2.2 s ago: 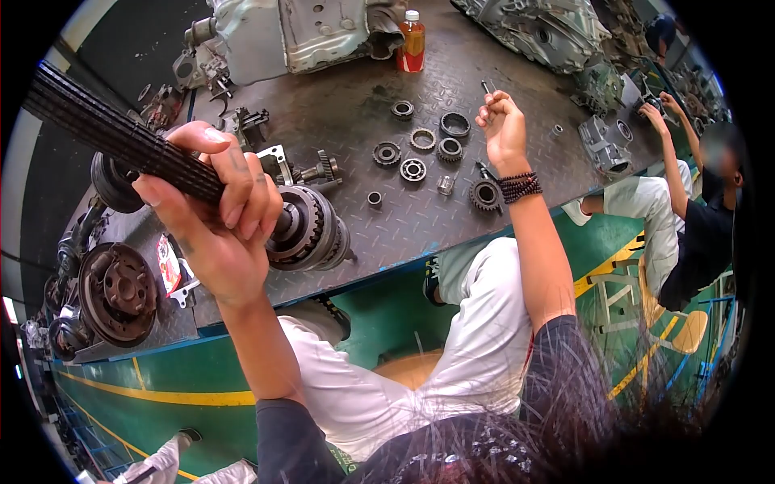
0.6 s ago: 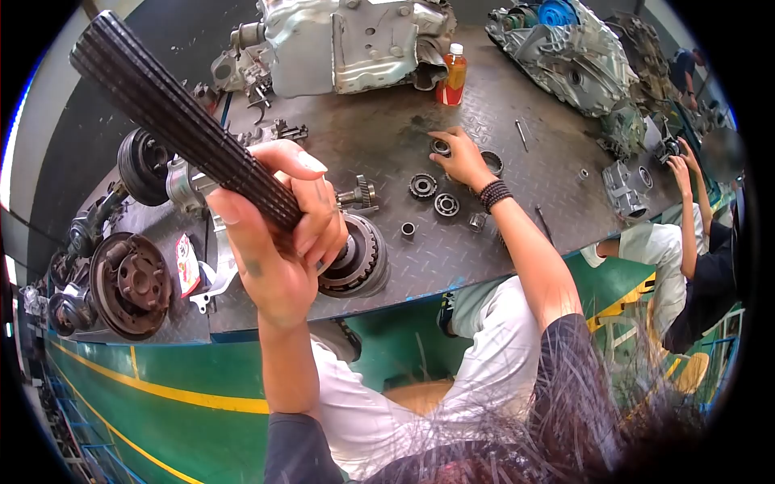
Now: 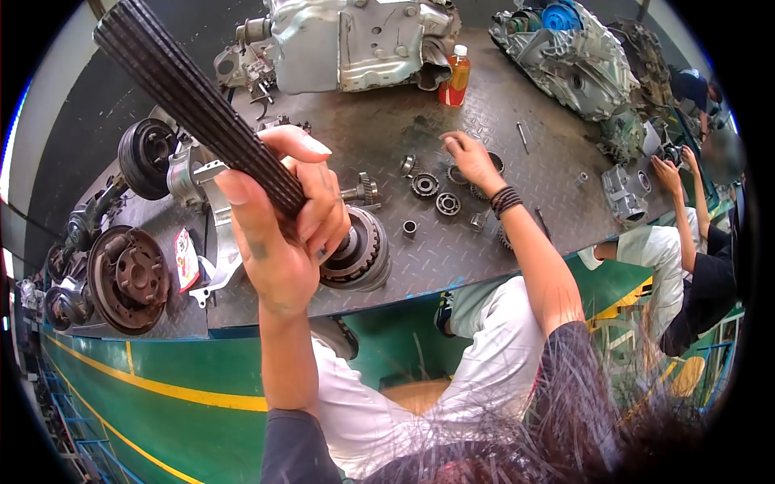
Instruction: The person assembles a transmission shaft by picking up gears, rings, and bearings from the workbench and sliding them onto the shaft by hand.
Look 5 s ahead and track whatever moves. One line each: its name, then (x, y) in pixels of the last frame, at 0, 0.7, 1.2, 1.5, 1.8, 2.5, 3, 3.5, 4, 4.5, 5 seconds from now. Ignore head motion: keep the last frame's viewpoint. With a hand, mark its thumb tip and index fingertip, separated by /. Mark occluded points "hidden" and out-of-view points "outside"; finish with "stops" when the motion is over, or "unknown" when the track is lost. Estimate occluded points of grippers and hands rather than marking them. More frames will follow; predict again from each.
splined transmission shaft with gears: (291, 200) (282, 205) (288, 202) (284, 207) (294, 203) (279, 212) (277, 206) (276, 187) (330, 147) (364, 142) (365, 175)
large toothed steel gear: (506, 236) (506, 236) (506, 236) (506, 236) (515, 237) (523, 197) (480, 170) (486, 120) hidden (315, 157) (344, 244)
left hand: (204, 188)/(313, 151) (198, 193)/(303, 156) (188, 199)/(290, 156) (194, 192)/(290, 161) (202, 184)/(324, 149) (209, 197)/(324, 159) (224, 189)/(331, 162) (234, 181)/(338, 157) (316, 172)/(380, 143) (372, 217)/(343, 142) (390, 296)/(375, 203)
right hand: (448, 139)/(441, 136) (416, 152)/(411, 142) (425, 156)/(415, 144) (503, 221)/(501, 197) (506, 250)/(504, 223) (551, 177)/(506, 159) (523, 161)/(473, 153) (548, 115)/(455, 101) unknown

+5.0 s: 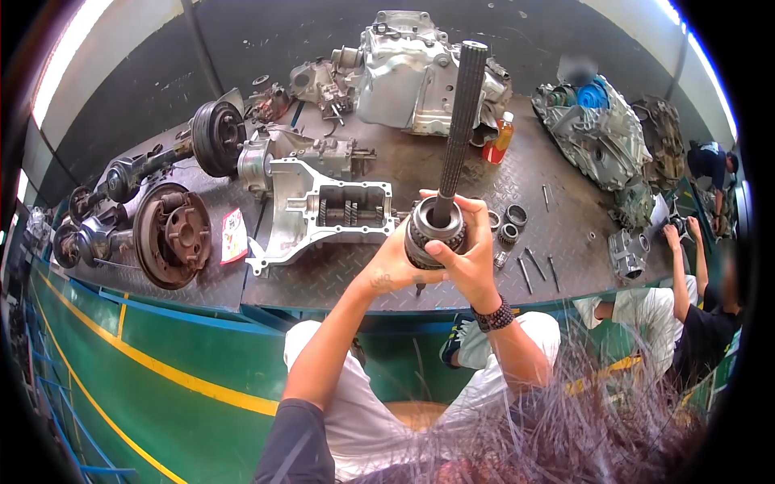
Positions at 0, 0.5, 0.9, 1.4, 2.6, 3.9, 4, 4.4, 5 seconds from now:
splined transmission shaft with gears: (446, 191) (456, 197) (460, 190) (462, 198) (469, 191) (459, 193) (459, 196) (458, 192) (469, 203)
large toothed steel gear: (437, 225) (442, 229) (448, 201) outside (487, 121) (439, 225) (437, 222) (437, 206) (435, 233)
right hand: (424, 247)/(448, 194) (429, 256)/(451, 202) (437, 231)/(467, 158) outside (506, 159)/(436, 52) (439, 249)/(436, 189) (444, 245)/(432, 193) (438, 234)/(430, 152) (437, 259)/(422, 190)

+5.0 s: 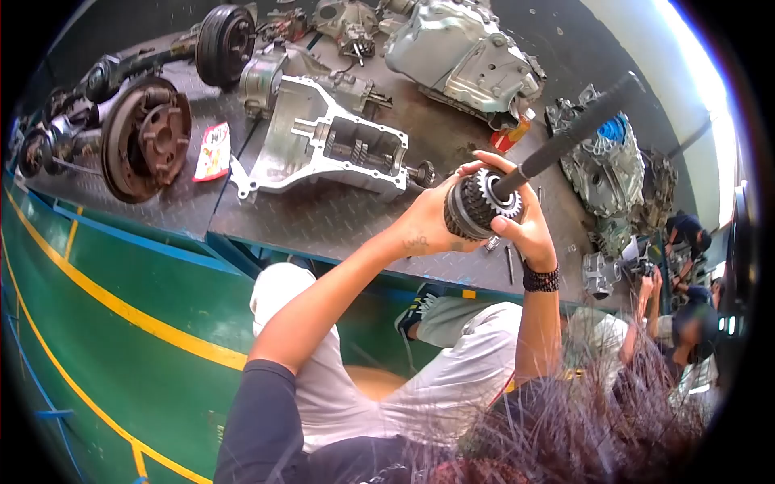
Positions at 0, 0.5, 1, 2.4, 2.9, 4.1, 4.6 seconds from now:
splined transmission shaft with gears: (515, 179) (525, 181) (523, 178) (508, 179) (484, 173) (531, 160) (489, 162)
large toothed steel gear: (492, 197) (477, 201) (477, 197) hidden (471, 244) (467, 252) (467, 252)
left hand: (482, 244)/(480, 182) (477, 245)/(471, 197) (475, 242)/(469, 193) (481, 240)/(480, 186) stops
right hand: (492, 225)/(480, 150) (516, 222)/(519, 163) (528, 249)/(549, 197) unknown

